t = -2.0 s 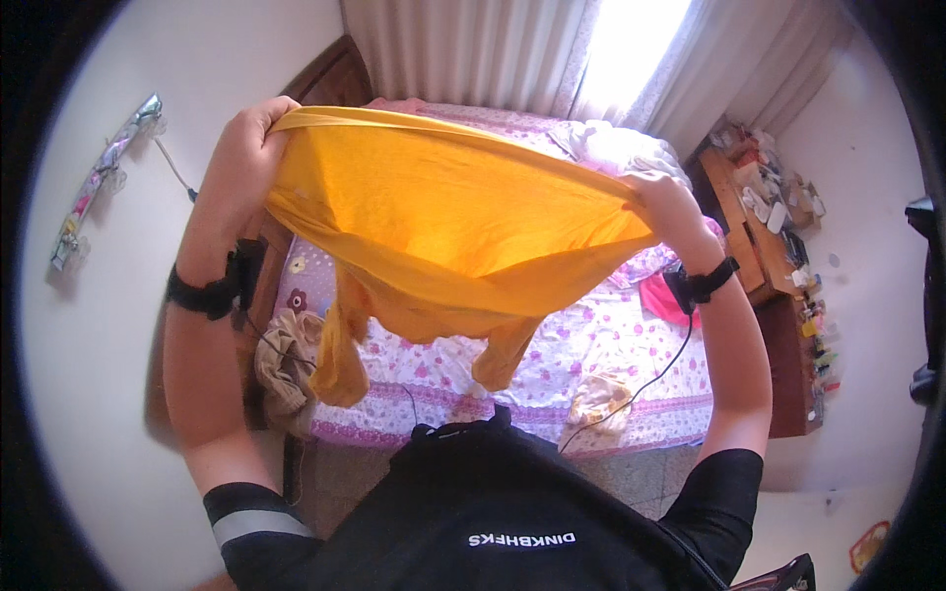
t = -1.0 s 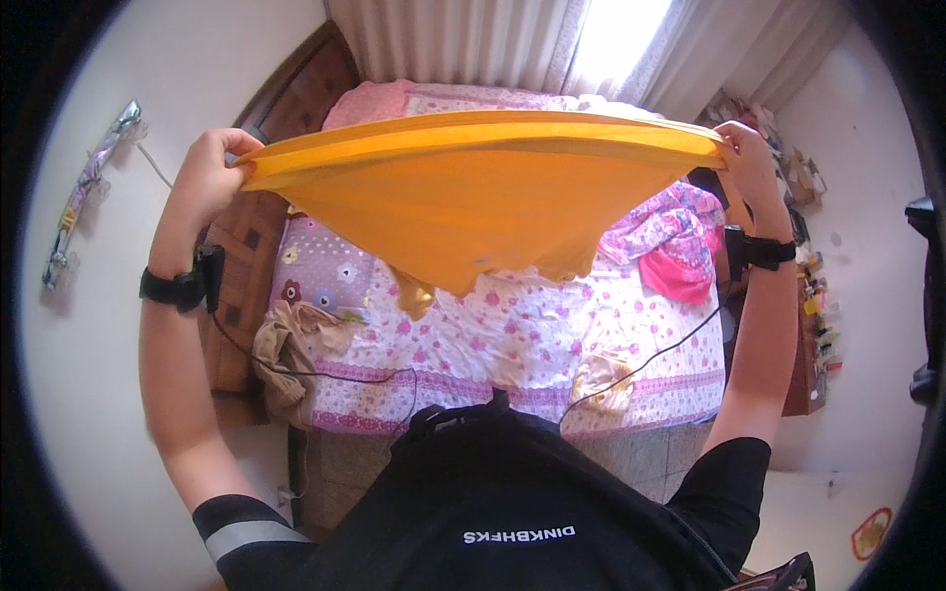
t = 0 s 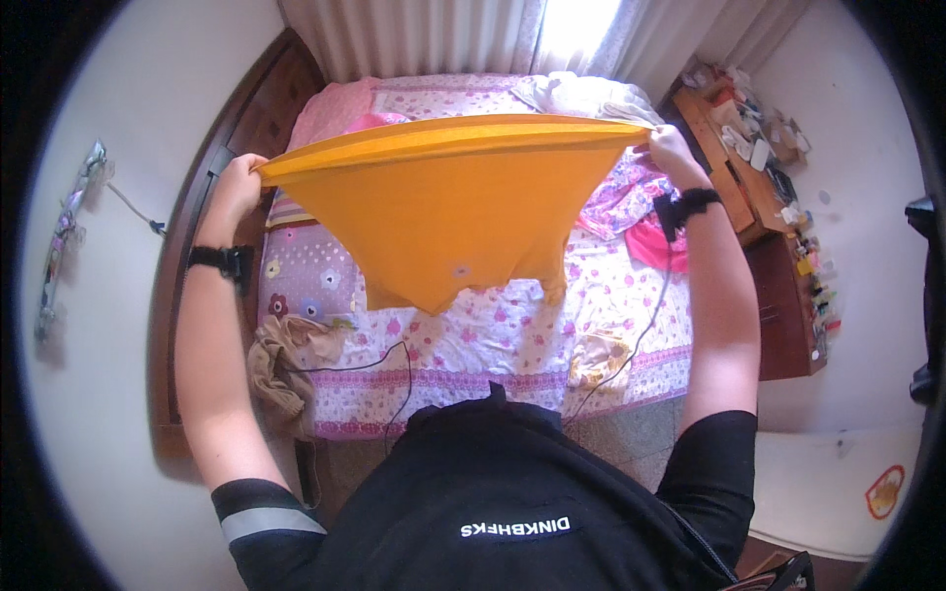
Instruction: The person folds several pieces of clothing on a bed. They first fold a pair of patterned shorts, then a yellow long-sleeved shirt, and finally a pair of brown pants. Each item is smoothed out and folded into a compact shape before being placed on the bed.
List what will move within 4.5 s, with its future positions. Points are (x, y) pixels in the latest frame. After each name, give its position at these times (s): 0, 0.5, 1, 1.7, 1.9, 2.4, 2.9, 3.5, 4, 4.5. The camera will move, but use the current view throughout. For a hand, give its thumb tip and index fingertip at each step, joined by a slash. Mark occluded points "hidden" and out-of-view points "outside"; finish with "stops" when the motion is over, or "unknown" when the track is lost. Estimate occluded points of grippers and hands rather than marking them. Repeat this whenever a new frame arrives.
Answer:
yellow long-sleeved shirt: (455, 207) (462, 154) (452, 318) (458, 358) (459, 356) (457, 350) (457, 350) (457, 350) (451, 344) (444, 336)
left hand: (256, 167)/(263, 162) (246, 186)/(260, 167) (337, 383)/(340, 377) (359, 443)/(355, 440) (365, 449)/(360, 439) (288, 545)/(283, 540) (301, 531)/(300, 527) (370, 348)/(365, 344) (369, 259)/(365, 235) (360, 240)/(356, 243)
right hand: (644, 130)/(633, 125) (665, 148)/(653, 146) (578, 369)/(577, 368) (562, 423)/(564, 420) (555, 424)/(557, 415) (555, 398)/(556, 393) (539, 357)/(541, 351) (495, 349)/(511, 331) (495, 360)/(511, 340) (496, 362)/(510, 341)

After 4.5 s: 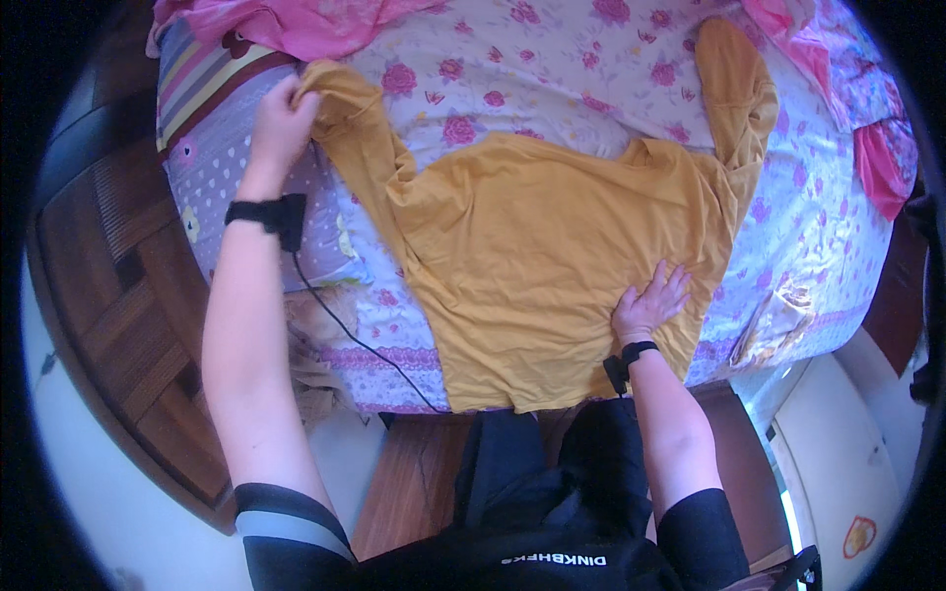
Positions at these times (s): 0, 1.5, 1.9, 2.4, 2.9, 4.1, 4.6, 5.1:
yellow long-sleeved shirt: (550, 266) (558, 262) (565, 267) (566, 262) (569, 269) (577, 292) (573, 294) (568, 292)
left hand: (315, 91)/(310, 98) (451, 284)/(442, 243) (454, 286)/(460, 255) (498, 283)/(489, 237) (492, 280)/(484, 232) (548, 298)/(528, 258) (457, 320)/(463, 313) (451, 280)/(445, 254)
right hand: (631, 287)/(663, 259) (626, 228)/(641, 219) (666, 214)/(673, 201) (740, 159)/(730, 152) (807, 214)/(790, 196) (629, 335)/(634, 329) (679, 270)/(675, 252) (690, 201)/(695, 205)

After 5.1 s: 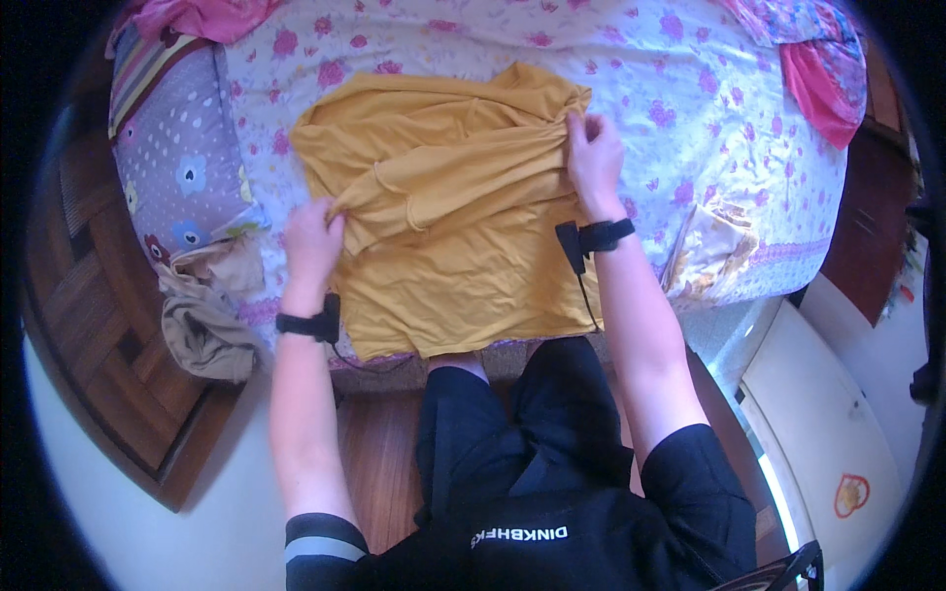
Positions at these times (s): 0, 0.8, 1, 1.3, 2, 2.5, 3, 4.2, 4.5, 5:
yellow long-sleeved shirt: (449, 214) (451, 213) (453, 214) (458, 214) (465, 228) (472, 249) (468, 246) (463, 234) (463, 227) (459, 222)
left hand: (339, 216)/(332, 192) (320, 173)/(302, 163) (345, 207)/(302, 171) (351, 286)/(331, 279) (355, 368)/(358, 365) (361, 384)/(362, 383) (349, 363)/(337, 362) (352, 115)/(350, 117) (348, 115)/(352, 113) (367, 105)/(363, 99)
right hand: (574, 111)/(587, 119) (543, 195)/(540, 164) (494, 187)/(494, 141) (533, 195)/(556, 162) (610, 325)/(606, 320) (614, 361)/(610, 360) (620, 332)/(626, 325) (542, 129)/(535, 118) (551, 95)/(564, 107) (554, 91)/(575, 88)

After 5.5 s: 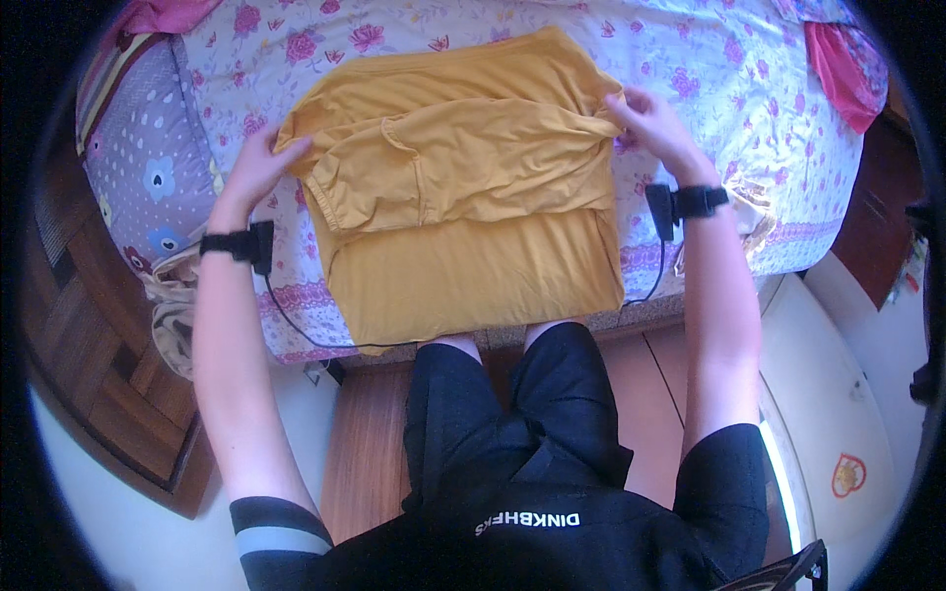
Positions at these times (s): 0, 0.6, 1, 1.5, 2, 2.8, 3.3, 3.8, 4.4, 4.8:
yellow long-sleeved shirt: (463, 195) (468, 194) (471, 199) (455, 168) (453, 97) (459, 131) (457, 127) (444, 289) (451, 206) (451, 203)
left hand: (307, 140)/(306, 132) (377, 335)/(373, 310) (376, 355)/(378, 347) (217, 266)/(238, 256) (278, 140)/(277, 147) (341, 231)/(321, 217) (357, 230)/(354, 187) (246, 370)/(246, 348) (301, 185)/(298, 167) (295, 160)/(287, 141)
right hand: (600, 101)/(599, 104) (599, 308)/(597, 297) (622, 305)/(612, 303) (737, 191)/(703, 181) (664, 105)/(651, 109) (599, 193)/(613, 177) (575, 189)/(556, 158) (672, 299)/(638, 259) (575, 139)/(593, 130) (585, 98)/(600, 87)

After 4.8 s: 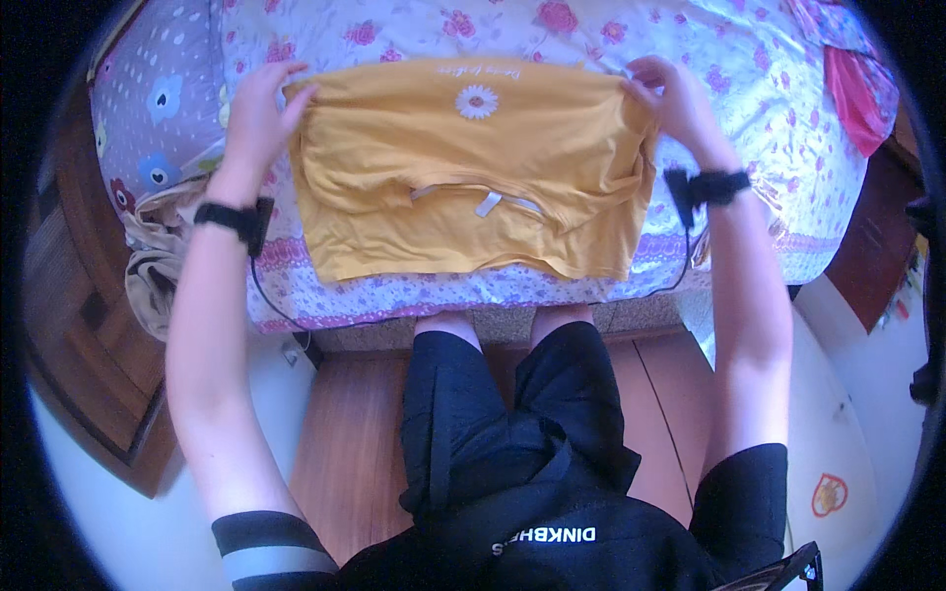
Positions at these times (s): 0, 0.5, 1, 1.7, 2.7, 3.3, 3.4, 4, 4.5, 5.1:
yellow long-sleeved shirt: (473, 165) (471, 163) (472, 163) (473, 161) (471, 112) (471, 112) (471, 112) (477, 110) (483, 110) (474, 116)
left hand: (315, 94)/(310, 74) (386, 214)/(404, 199) (376, 241)/(388, 221) (304, 253)/(310, 239) (445, 147)/(454, 97) (334, 96)/(316, 58) (318, 97)/(298, 64) (300, 96)/(296, 111) (299, 91)/(315, 97) (303, 93)/(315, 104)
right hand: (625, 76)/(638, 70) (583, 200)/(596, 201) (611, 212)/(630, 212) (639, 245)/(634, 237) (507, 119)/(511, 77) (607, 119)/(639, 83) (621, 120)/(652, 88) (658, 111)/(649, 119) (662, 114)/(665, 118) (640, 111)/(658, 111)

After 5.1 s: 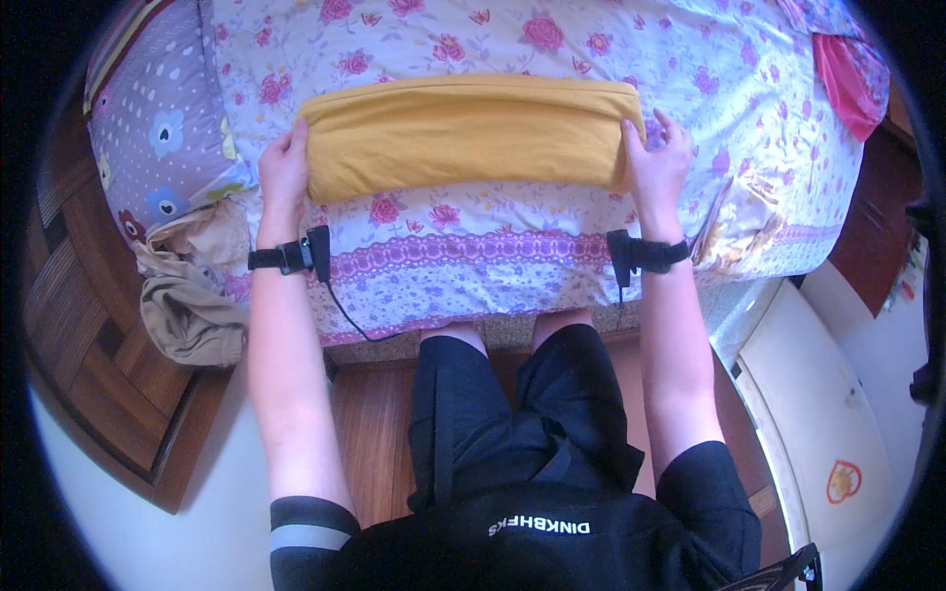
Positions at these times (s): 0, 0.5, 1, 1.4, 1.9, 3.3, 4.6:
yellow long-sleeved shirt: (470, 133) (469, 133) (489, 175) (626, 237) (559, 162) (560, 170) (573, 253)
left hand: (302, 121)/(315, 129) (299, 121)/(324, 122) (326, 136)/(349, 133) (501, 149)/(517, 147) (401, 94)/(408, 101) (566, 219)/(562, 195) (562, 321)/(568, 272)
right hand: (631, 118)/(648, 116) (626, 116)/(607, 127) (644, 166)/(621, 161) (742, 269)/(722, 255) (688, 185)/(673, 184) (619, 183)/(611, 169) (608, 320)/(624, 267)

